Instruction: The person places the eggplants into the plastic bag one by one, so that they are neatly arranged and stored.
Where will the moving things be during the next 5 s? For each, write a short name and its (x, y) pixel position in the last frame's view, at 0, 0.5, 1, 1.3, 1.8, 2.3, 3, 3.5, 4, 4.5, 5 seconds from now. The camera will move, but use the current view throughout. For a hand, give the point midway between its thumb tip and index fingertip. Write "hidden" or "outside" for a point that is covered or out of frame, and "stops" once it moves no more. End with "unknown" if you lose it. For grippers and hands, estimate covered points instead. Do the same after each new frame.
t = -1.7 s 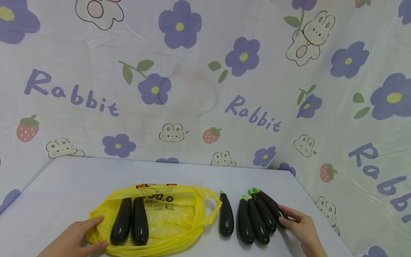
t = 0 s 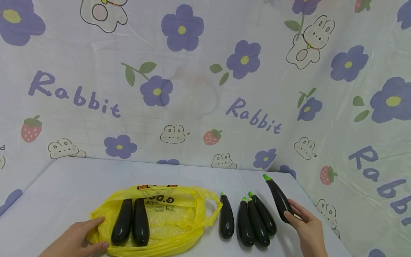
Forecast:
dark purple eggplant with green stem: (280, 200) (272, 197) (259, 202) (252, 203) (242, 205) (233, 208) (225, 215) (207, 224) (184, 225) (166, 219) (154, 218)
right hand: (282, 199) (276, 197) (263, 197) (257, 200) (248, 202) (242, 206) (232, 211) (216, 220) (196, 219) (176, 211) (165, 214)

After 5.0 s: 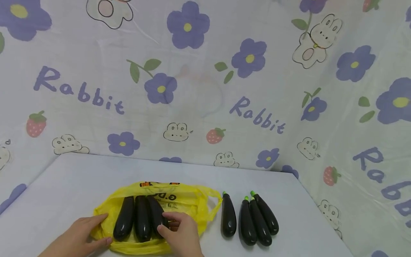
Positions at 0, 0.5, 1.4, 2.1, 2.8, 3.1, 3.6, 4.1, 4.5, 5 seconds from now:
right hand: (168, 211) (167, 215) (168, 215) (168, 216) (169, 215) (172, 211) (203, 204) (259, 200) (276, 201) (273, 204)

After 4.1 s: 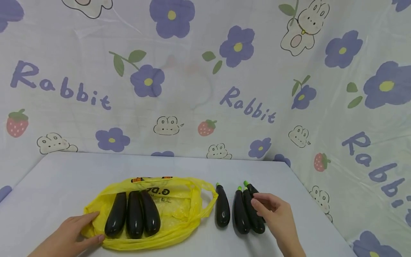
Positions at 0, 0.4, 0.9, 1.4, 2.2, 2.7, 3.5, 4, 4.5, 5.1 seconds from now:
dark purple eggplant with green stem: (254, 193) (254, 193) (254, 193) (254, 193) (254, 193) (254, 193) (254, 193) (254, 193) (260, 202) (261, 202)
right hand: (251, 190) (268, 190) (266, 194) (267, 195) (263, 196) stops

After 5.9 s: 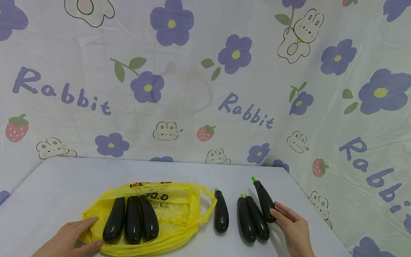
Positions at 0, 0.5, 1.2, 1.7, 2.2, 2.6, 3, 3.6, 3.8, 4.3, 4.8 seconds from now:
dark purple eggplant with green stem: (265, 200) (265, 197) (242, 191) (193, 207) (174, 218) (168, 210) (165, 209) (163, 212) stops
right hand: (269, 198) (270, 197) (250, 192) (209, 202) (189, 209) (181, 202) (177, 200) (174, 205) stops

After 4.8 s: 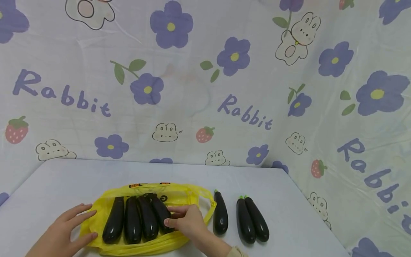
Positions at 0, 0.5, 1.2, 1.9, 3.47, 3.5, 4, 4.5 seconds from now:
right hand: (173, 207) (178, 205) (245, 192) (257, 200) (255, 204) stops

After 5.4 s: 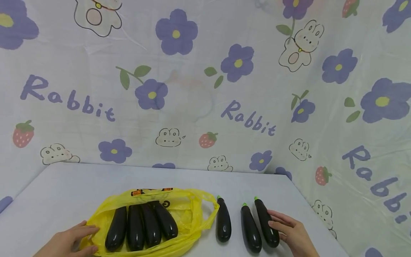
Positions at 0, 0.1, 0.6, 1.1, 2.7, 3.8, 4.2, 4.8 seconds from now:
dark purple eggplant with green stem: (266, 223) (267, 222) (267, 217) (263, 216) (228, 222) (180, 218) stops
right hand: (265, 207) (266, 206) (267, 201) (264, 200) (231, 205) (186, 202) stops

